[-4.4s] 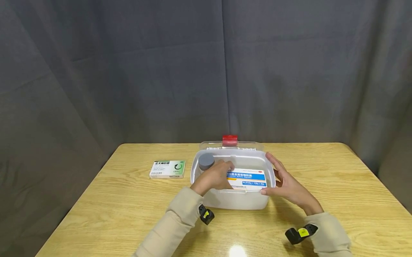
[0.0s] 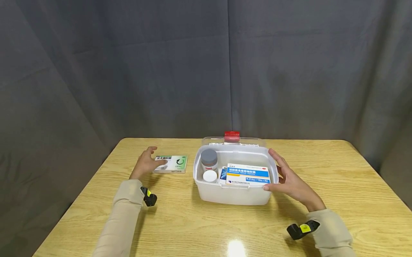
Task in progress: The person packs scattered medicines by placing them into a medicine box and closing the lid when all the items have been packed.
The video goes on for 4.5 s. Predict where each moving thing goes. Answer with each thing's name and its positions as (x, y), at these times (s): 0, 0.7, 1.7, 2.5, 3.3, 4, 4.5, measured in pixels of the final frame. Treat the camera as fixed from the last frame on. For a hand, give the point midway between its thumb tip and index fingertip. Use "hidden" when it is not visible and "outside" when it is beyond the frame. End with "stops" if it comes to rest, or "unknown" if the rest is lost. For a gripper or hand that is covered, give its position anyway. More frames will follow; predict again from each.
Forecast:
green and white medicine carton: (171, 163) (171, 164) (171, 165) (167, 159) (167, 151) (175, 143) hidden
left hand: (165, 152) (171, 161) (169, 164) (163, 159) (162, 152) (169, 147) unknown

